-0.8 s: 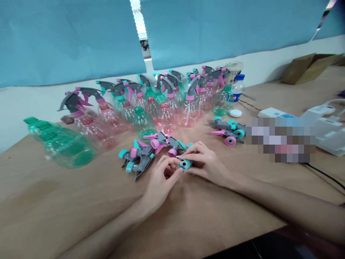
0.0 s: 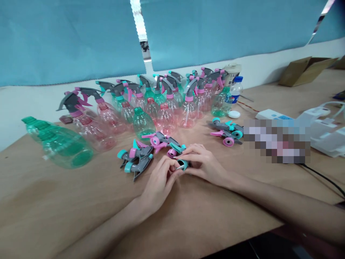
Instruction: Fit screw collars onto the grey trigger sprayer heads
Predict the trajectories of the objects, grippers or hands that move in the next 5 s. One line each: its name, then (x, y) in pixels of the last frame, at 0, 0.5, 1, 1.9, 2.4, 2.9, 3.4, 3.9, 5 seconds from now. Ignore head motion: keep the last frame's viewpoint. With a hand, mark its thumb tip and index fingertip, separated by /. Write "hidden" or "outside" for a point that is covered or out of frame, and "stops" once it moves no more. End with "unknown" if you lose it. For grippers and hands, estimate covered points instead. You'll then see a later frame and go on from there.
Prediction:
left hand: (180, 170)/(180, 174) (176, 171)/(180, 173) (176, 165)/(173, 162) (171, 171)/(175, 169) (180, 174)/(190, 166) (182, 180)/(188, 170) (187, 183)/(189, 175) (187, 187)/(189, 176) (181, 180)/(186, 173)
right hand: (182, 171)/(177, 160) (183, 168)/(179, 157) (182, 171)/(178, 160) (183, 175)/(180, 162) (182, 180)/(179, 166) (184, 177)/(182, 164) stops

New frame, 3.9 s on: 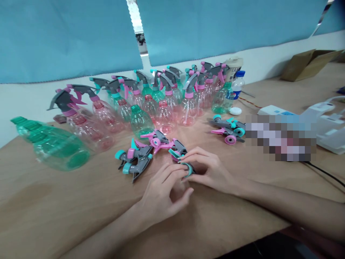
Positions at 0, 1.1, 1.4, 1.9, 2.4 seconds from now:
grey trigger sprayer head with teal collar: (188, 168) (187, 167) (186, 169) (195, 156) (219, 137)
small white gasket disc: hidden (187, 169) (186, 170) (195, 158) (217, 138)
left hand: (188, 188)/(190, 178) (182, 182)/(187, 174) (185, 183)/(187, 170) (163, 169)/(169, 166) (162, 178)/(168, 177)
right hand: (185, 178)/(181, 165) (186, 177)/(182, 165) (184, 179)/(181, 166) (193, 168)/(191, 154) (214, 144)/(209, 132)

